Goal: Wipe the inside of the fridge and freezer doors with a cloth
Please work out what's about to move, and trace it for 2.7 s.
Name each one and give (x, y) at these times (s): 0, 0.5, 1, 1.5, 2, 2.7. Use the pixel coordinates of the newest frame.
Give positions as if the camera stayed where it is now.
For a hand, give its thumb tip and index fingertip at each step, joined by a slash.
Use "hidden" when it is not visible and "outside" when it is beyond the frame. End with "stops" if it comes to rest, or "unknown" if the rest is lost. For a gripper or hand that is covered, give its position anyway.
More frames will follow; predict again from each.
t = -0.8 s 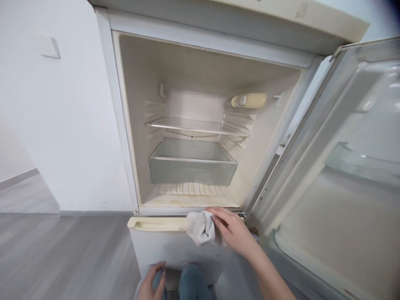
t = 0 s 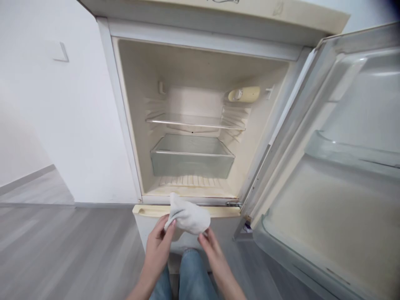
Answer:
white cloth: (188, 217) (184, 251) (178, 258) (178, 244) (176, 235) (214, 226)
left hand: (176, 221)/(178, 215) (174, 225)/(174, 234) (167, 222)/(171, 223) (171, 221)/(162, 207) (166, 233)/(167, 223) (195, 275)/(193, 262)
right hand: (201, 234)/(199, 220) (199, 230)/(194, 227) (195, 232)/(189, 234) (194, 229)/(184, 231) (188, 228)/(190, 212) (222, 215)/(219, 215)

